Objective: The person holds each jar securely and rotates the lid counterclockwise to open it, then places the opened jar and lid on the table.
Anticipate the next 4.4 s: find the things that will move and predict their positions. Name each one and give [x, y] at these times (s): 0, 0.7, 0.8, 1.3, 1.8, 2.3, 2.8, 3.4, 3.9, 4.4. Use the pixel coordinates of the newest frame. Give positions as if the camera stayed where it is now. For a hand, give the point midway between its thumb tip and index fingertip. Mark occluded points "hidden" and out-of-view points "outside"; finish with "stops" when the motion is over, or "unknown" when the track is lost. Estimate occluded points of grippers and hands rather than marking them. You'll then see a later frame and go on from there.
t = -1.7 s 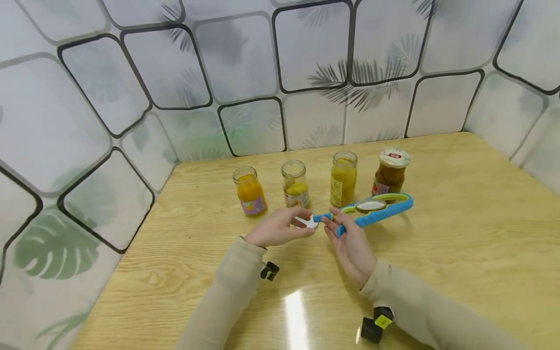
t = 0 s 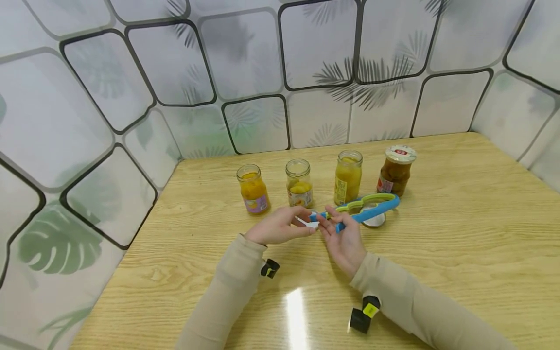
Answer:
blue and green jar opener: [363, 209] [359, 213] [358, 214] [365, 197] [374, 147] [375, 123] [378, 125] [411, 123] [463, 111] [467, 109]
left hand: [315, 221] [312, 222] [310, 223] [299, 218] [303, 220] [303, 220] [303, 219] [302, 219] [304, 219] [331, 209]
right hand: [332, 214] [328, 215] [327, 216] [328, 208] [347, 190] [370, 177] [380, 175] [418, 163] [454, 147] [458, 144]

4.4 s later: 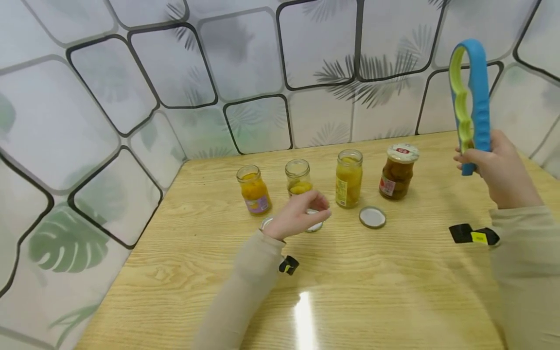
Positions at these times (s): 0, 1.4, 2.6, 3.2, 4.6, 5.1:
blue and green jar opener: [471, 105] [478, 98] [468, 101] [405, 130] [343, 210] [343, 211]
glass jar of dark brown fruit: [396, 175] [407, 181] [381, 229] [339, 233] [321, 237] [320, 238]
large white lid with red logo: [403, 152] [411, 159] [381, 206] [335, 211] [316, 212] [315, 212]
left hand: [331, 210] [407, 169] [377, 215] [335, 219] [316, 220] [316, 221]
right hand: [462, 142] [463, 144] [457, 144] [428, 157] [374, 204] [378, 211]

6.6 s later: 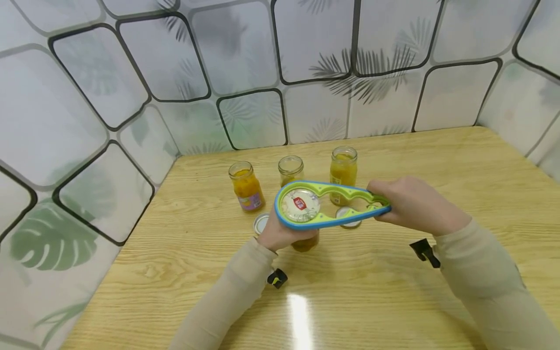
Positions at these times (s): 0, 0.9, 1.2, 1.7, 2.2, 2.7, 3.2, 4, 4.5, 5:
blue and green jar opener: [331, 204] [329, 211] [329, 215] [331, 215] [335, 203] [340, 195] [344, 180] [394, 119] [415, 107] [424, 100]
glass jar of dark brown fruit: [304, 232] [301, 240] [301, 246] [306, 249] [311, 246] [312, 245] [315, 243] [377, 233] [399, 191] [397, 178]
large white lid with red logo: [300, 204] [299, 213] [297, 218] [300, 219] [304, 206] [307, 196] [313, 178] [373, 96] [400, 80] [413, 72]
left hand: [313, 208] [309, 220] [308, 227] [311, 230] [320, 233] [324, 234] [324, 237] [380, 229] [397, 187] [395, 173]
right hand: [374, 209] [373, 209] [371, 211] [374, 208] [378, 201] [384, 195] [391, 187] [423, 160] [441, 153] [444, 150]

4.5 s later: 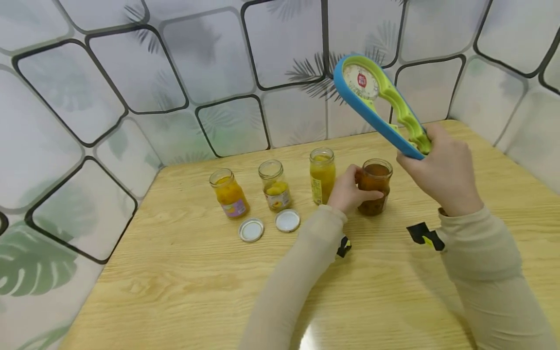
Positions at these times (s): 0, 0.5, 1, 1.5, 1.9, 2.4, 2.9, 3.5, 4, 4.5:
blue and green jar opener: [381, 106] [388, 99] [408, 83] [446, 125] [393, 184] [377, 197] [368, 206] [368, 206] [437, 146] hidden
glass jar of dark brown fruit: [374, 188] [372, 175] stops
large white lid with red logo: [361, 82] [372, 74] [415, 84] [468, 98] [415, 173] [395, 187] [384, 201] [387, 226] stops
left hand: [374, 184] [372, 170] [365, 172] [326, 212] [294, 226] [290, 227] stops
right hand: [408, 148] [411, 145] [395, 139] [387, 151] [360, 180] [348, 192] [339, 199] [336, 197] [383, 154] unknown

